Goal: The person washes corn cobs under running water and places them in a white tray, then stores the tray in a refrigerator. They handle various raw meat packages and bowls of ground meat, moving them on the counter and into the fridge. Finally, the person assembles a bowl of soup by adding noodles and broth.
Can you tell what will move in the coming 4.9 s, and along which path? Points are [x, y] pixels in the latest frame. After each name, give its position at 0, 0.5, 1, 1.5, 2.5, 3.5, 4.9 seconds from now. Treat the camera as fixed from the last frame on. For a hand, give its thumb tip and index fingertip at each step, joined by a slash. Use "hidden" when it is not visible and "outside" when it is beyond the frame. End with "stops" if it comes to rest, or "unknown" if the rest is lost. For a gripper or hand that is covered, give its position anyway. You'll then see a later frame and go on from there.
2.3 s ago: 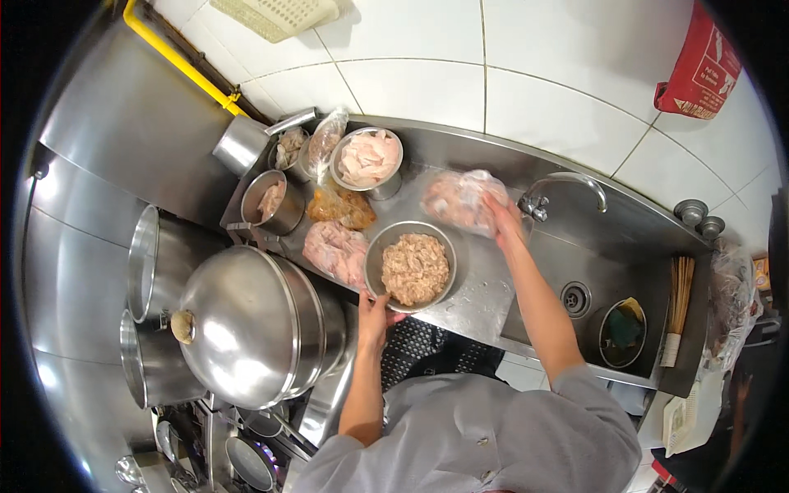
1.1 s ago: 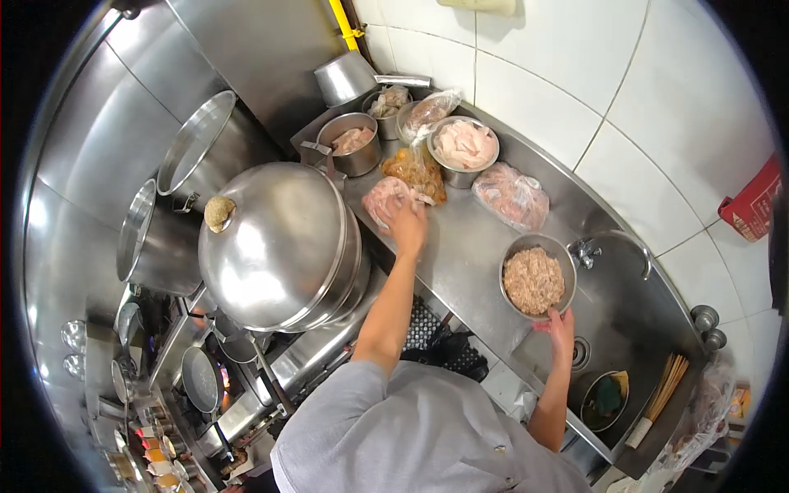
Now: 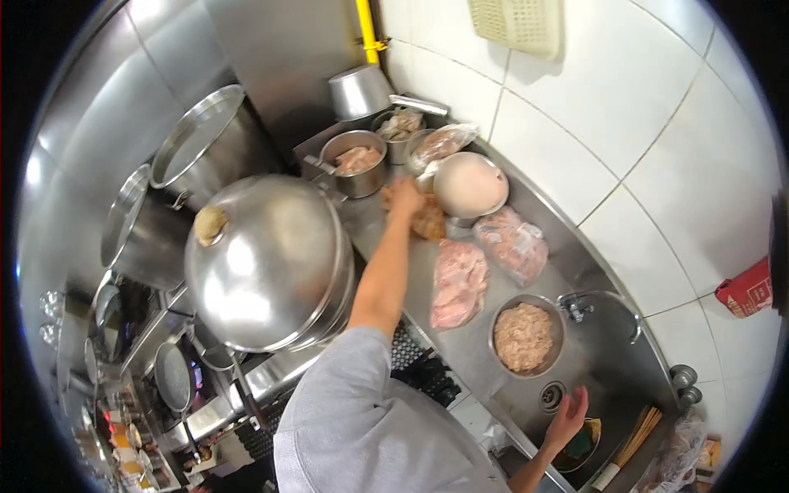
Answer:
bag of orange marinated food: [423, 214] [425, 214] [425, 214] [425, 214] [369, 165] stops
steel pot of raw chicken: [355, 163] [354, 160] [412, 137] [583, 432] [575, 472] [571, 467] [541, 475]
left hand: [422, 196]/[407, 176] [373, 163]/[363, 163] [422, 170]/[409, 170] [549, 411]/[560, 396] [374, 141]/[371, 138] [465, 276]/[459, 266] [574, 332]/[567, 320]
right hand: [568, 399]/[584, 389] [560, 399]/[569, 390] [579, 348]/[582, 332] [574, 469]/[579, 440] outside/[566, 481] outside/[565, 478] outside/[533, 487]

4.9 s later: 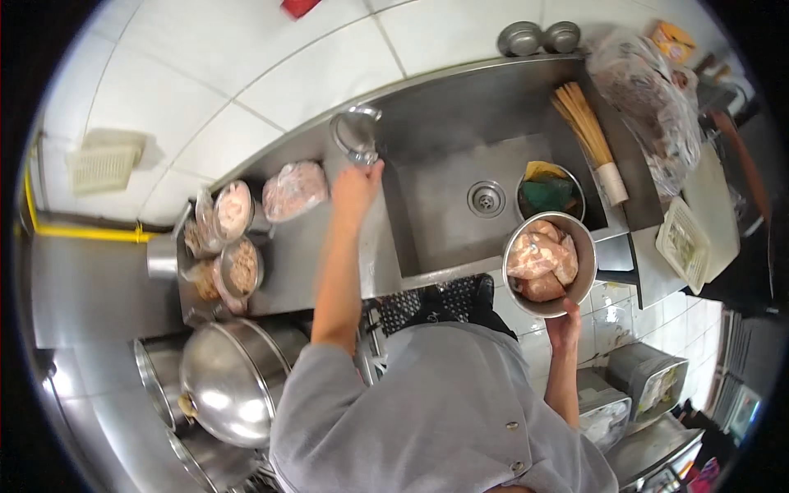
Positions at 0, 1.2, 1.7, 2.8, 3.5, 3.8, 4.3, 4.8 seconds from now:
steel pot of raw chicken: [549, 263] [532, 380] [565, 392] [663, 389] [690, 381] [693, 392] [699, 387] [702, 357]
left hand: [387, 163]/[378, 163] [368, 106]/[368, 105] [485, 104]/[477, 88] unknown
right hand: [565, 303]/[564, 276] [516, 399]/[520, 397] [553, 405]/[552, 404] [657, 401]/[650, 400] [685, 386]/[683, 379] [690, 393]/[686, 390] [702, 384]/[693, 381] [711, 344]/[700, 342]

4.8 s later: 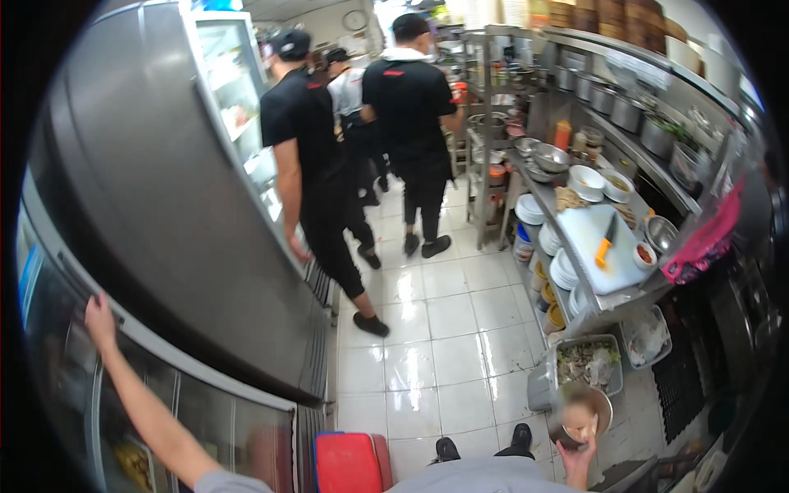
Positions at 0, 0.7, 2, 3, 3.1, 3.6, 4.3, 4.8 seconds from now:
steel pot of raw chicken: [581, 415] [586, 416] [530, 388] [238, 442] [164, 455] [80, 406] [85, 434] [89, 439]
left hand: [109, 294]/[106, 301] [130, 309]/[130, 320] unknown
right hand: [594, 437]/[581, 433] [601, 421]/[593, 417] [551, 393]/[544, 389] [249, 442]/[243, 441] [161, 436]/[163, 423] [216, 390]/[215, 370] [257, 394]/[253, 386] [460, 400]/[459, 397]

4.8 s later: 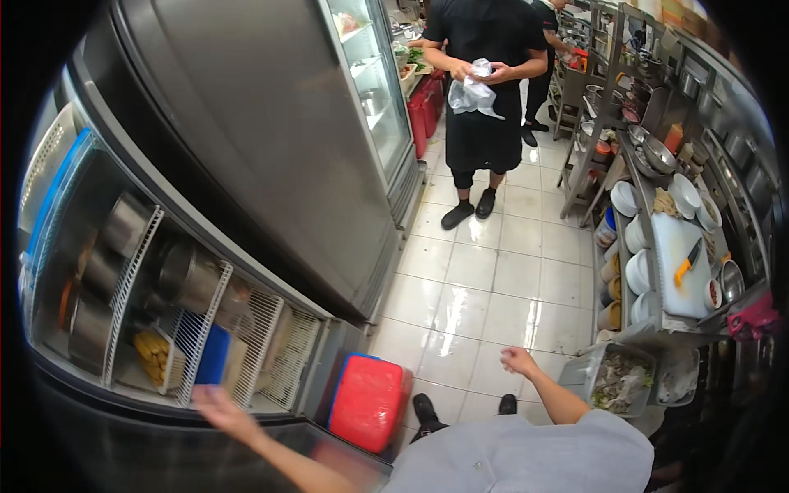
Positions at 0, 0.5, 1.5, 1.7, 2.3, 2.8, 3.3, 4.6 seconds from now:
glass refrigerator door: [197, 456] [224, 474] [240, 339] [298, 342] [382, 320] [561, 257] stops
beige piece of tripe: [666, 203] [666, 203] [666, 203] [666, 203] [666, 203] [666, 203] [666, 203] [657, 274]
left hand: [217, 401]/[203, 399] [399, 490]/outside [345, 371]/[341, 365] [317, 338]/[313, 334] [379, 359]/[373, 358] [572, 375]/[574, 365] [669, 220]/[667, 215] [676, 256]/[674, 266]
right hand: [500, 359]/[499, 356] [588, 404]/[586, 404] [577, 452]/[576, 452] outside/[558, 490] outside [617, 459]/[624, 454] [616, 448]/[625, 448] [626, 266]/[642, 275]

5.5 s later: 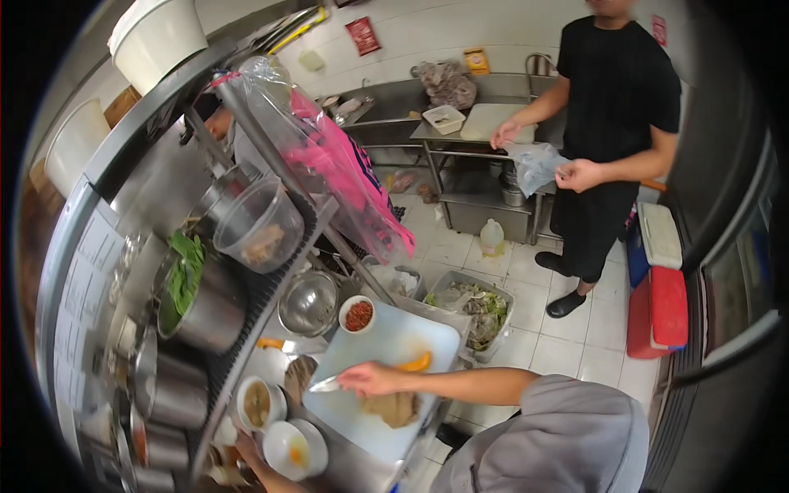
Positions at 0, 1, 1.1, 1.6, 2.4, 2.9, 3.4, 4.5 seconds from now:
white bowl of soup: [260, 404] hidden hidden hidden [334, 403] [417, 476] outside hidden
left hand: [241, 421]/[236, 419] [262, 435]/[271, 434] [259, 436]/[269, 435] [242, 421]/[256, 420] [289, 430]/[315, 420] outside outside unknown
right hand: [346, 381]/[340, 380] [282, 384]/[284, 383] [281, 385]/[284, 385] [274, 372]/[277, 377] [339, 356]/[336, 373] [407, 443]/[405, 457] outside unknown

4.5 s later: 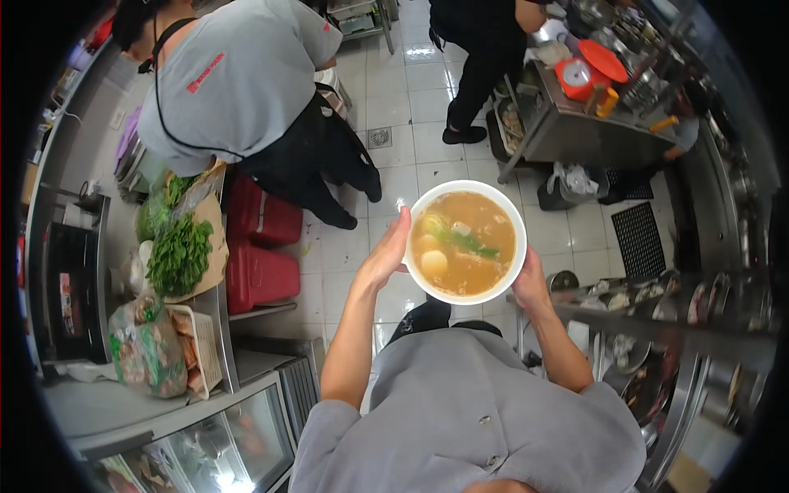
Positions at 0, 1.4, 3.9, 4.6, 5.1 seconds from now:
white bowl of soup: [464, 243] [294, 304] [269, 417] [273, 421] [278, 424]
clear bag of noodles: hidden hidden [78, 315] [70, 282] hidden
left hand: [404, 204]/[423, 218] [294, 354]/[291, 346] [280, 419]/[291, 426] [282, 420]/[292, 427] [315, 441]/[313, 443]
right hand: [502, 254]/[504, 231] [294, 260]/[277, 266] [76, 310]/[74, 299] unknown

